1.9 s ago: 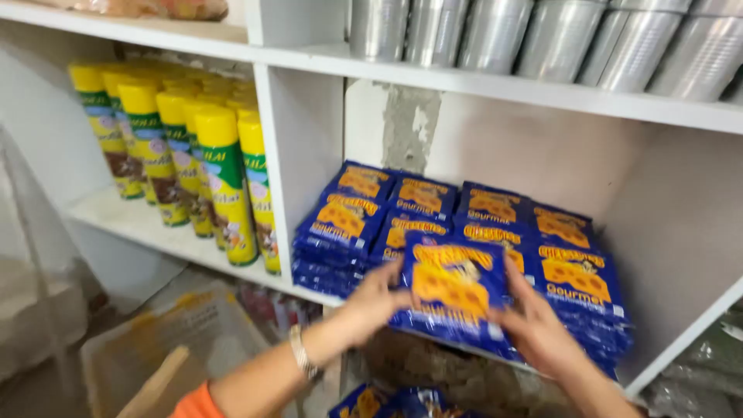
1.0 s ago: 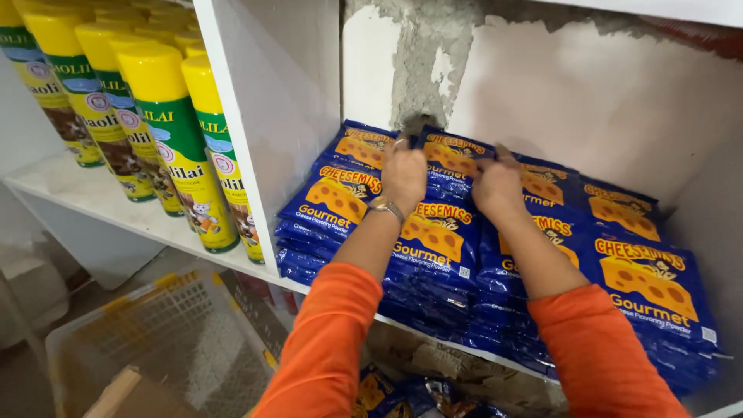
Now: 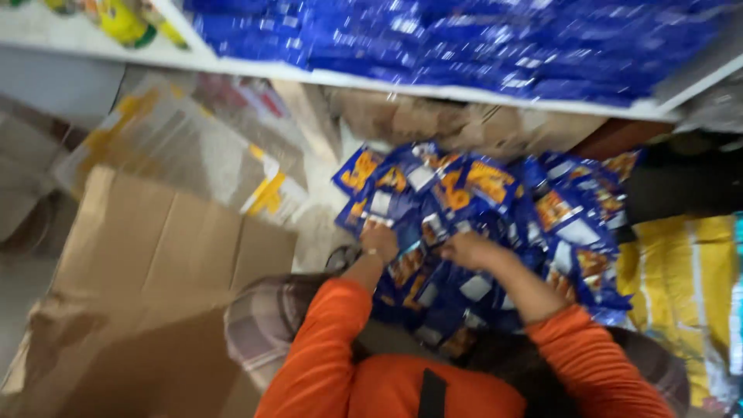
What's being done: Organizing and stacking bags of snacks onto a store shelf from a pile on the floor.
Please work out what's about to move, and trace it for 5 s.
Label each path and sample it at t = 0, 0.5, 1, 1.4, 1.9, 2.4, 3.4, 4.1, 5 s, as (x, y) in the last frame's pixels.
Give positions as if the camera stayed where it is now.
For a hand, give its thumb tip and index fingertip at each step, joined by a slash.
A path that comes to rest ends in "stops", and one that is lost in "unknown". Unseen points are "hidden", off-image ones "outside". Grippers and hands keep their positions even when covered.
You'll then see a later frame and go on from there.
blue Cheesemiss cheese powder bag: hidden (457, 209) (463, 196) (458, 189) (460, 188) (460, 207) (452, 157) (461, 180) outside
left hand: (391, 241)/(388, 242) (454, 231)/(447, 226) (437, 141)/(441, 131) (442, 125)/(443, 124) (432, 114)/(442, 105) (472, 167)/(464, 157) (414, 114)/(413, 96) (432, 138)/(421, 138) outside
right hand: (442, 255)/(445, 252) (460, 192)/(455, 193) (509, 151)/(497, 131) (497, 154)/(491, 143) (499, 150)/(492, 141) (478, 184)/(469, 180) (534, 142)/(497, 121) (505, 134)/(484, 134) outside

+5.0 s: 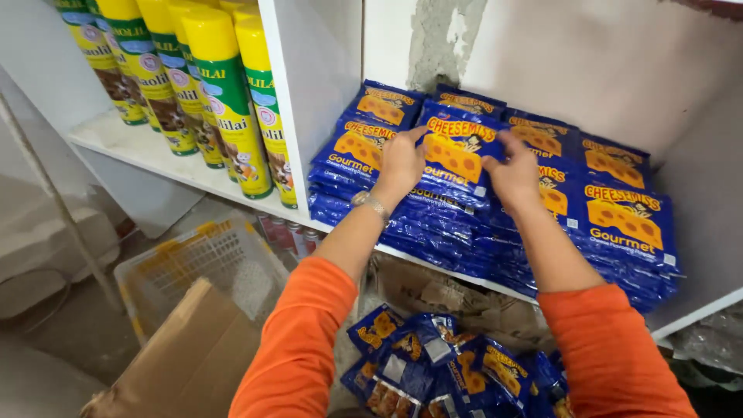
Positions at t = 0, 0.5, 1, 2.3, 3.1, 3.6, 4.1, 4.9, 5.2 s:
blue Cheesemiss cheese powder bag: (456, 154) (445, 173) hidden (437, 167) stops
blue Cheesemiss cheese powder bag: hidden hidden hidden (527, 403) (531, 393) (533, 370) (543, 392) outside outside
right hand: (481, 162)/(499, 136) (451, 161)/(464, 143) unknown

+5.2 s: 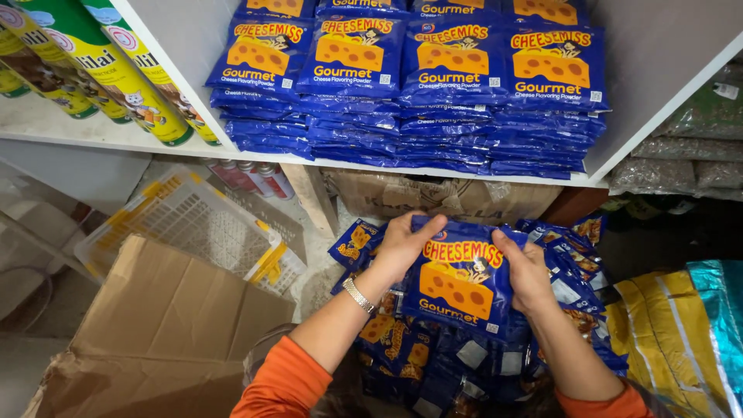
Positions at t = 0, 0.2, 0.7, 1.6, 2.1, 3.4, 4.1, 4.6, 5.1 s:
blue Cheesemiss cheese powder bag: (459, 279) (459, 276) (452, 268) (333, 66) outside hidden hidden hidden hidden
blue Cheesemiss cheese powder bag: (384, 334) (384, 334) (384, 334) (384, 334) (384, 334) (384, 334) (389, 333) (397, 303) (431, 228)
left hand: (437, 214)/(438, 226) (431, 208)/(437, 221) (436, 250)/(428, 245) (287, 87)/(251, 36) (237, 8)/outside unknown
right hand: (499, 234)/(489, 238) (502, 228)/(491, 235) (469, 250)/(475, 234) (381, 94)/(383, 29) (312, 12)/outside unknown

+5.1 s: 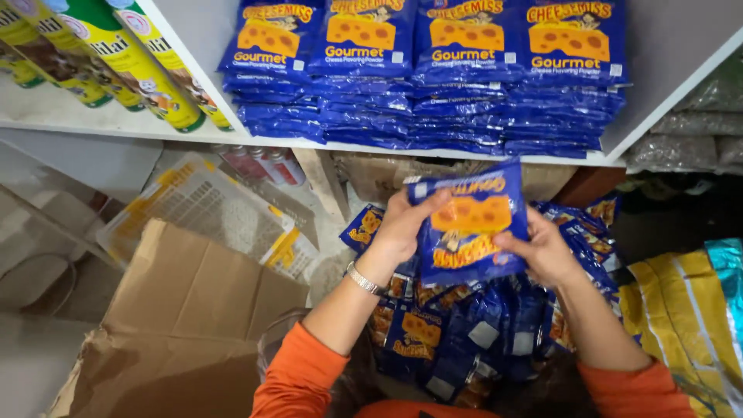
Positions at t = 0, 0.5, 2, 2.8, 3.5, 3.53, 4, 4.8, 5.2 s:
blue Cheesemiss cheese powder bag: (469, 225) (465, 239) (465, 192) (446, 240) (323, 132) (309, 119) outside (221, 24) hidden
left hand: (442, 197)/(444, 188) (424, 185)/(430, 188) (429, 200)/(433, 189) (429, 208)/(432, 205) (288, 151)/(264, 104) (273, 132)/(251, 88) (200, 9)/outside (273, 35)/(254, 6) (352, 176)/(348, 151)
right hand: (499, 235)/(495, 206) (486, 228)/(482, 214) (522, 204)/(507, 185) (490, 223)/(492, 195) (369, 163)/(376, 95) (358, 149)/(362, 81) (286, 19)/outside (313, 47)/(303, 30) (430, 201)/(415, 190)

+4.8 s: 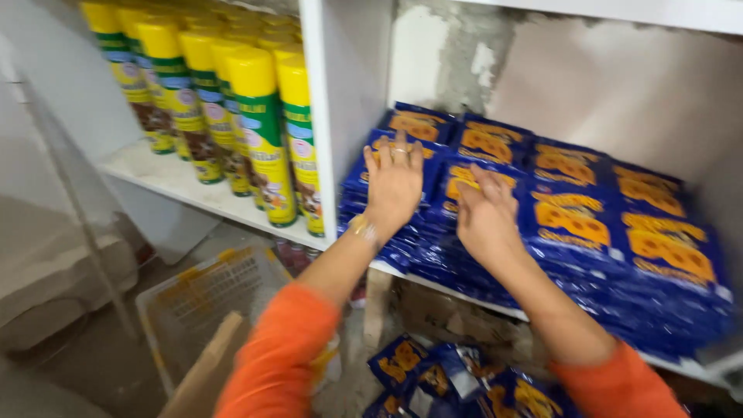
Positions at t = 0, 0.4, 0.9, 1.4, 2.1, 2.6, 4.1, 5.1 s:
blue Cheesemiss cheese powder bag: hidden hidden hidden hidden outside (596, 411) (590, 414) outside
left hand: (429, 185)/(420, 159) (466, 333)/(467, 305) (531, 390)/(540, 353) outside outside (569, 400)/(577, 382) (583, 375)/(572, 354) (564, 371)/(566, 353)
right hand: (465, 207)/(460, 191) (530, 380)/(511, 359) outside outside outside outside/(656, 391) (607, 415)/(595, 385) outside

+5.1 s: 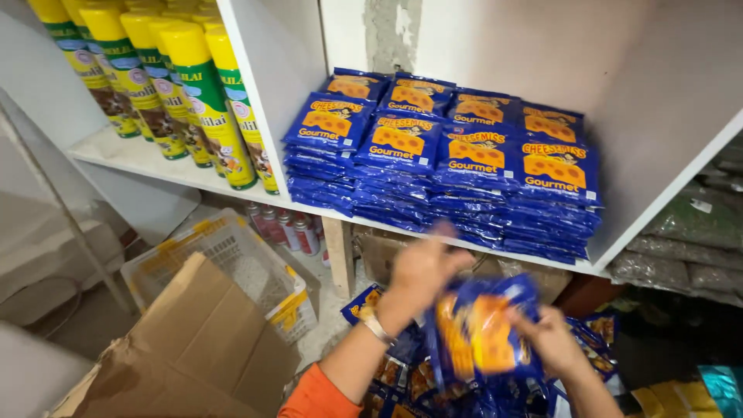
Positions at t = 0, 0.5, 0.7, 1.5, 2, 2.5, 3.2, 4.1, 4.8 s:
blue Cheesemiss cheese powder bag: (482, 333) (486, 273) (479, 295) (477, 300) (450, 255) (349, 102) (347, 92) hidden hidden
left hand: (464, 272)/(466, 259) (459, 256)/(467, 246) (470, 261)/(460, 250) (458, 276)/(447, 274) (421, 267)/(412, 227) (327, 112)/(325, 99) (327, 100)/(326, 98) (350, 196)/(354, 188) (444, 345)/(437, 347)
right hand: (509, 315)/(501, 317) (576, 283)/(533, 256) (506, 288)/(504, 270) (519, 284)/(519, 269) (465, 276)/(503, 230) (383, 125)/(379, 86) (367, 116)/(361, 96) unknown

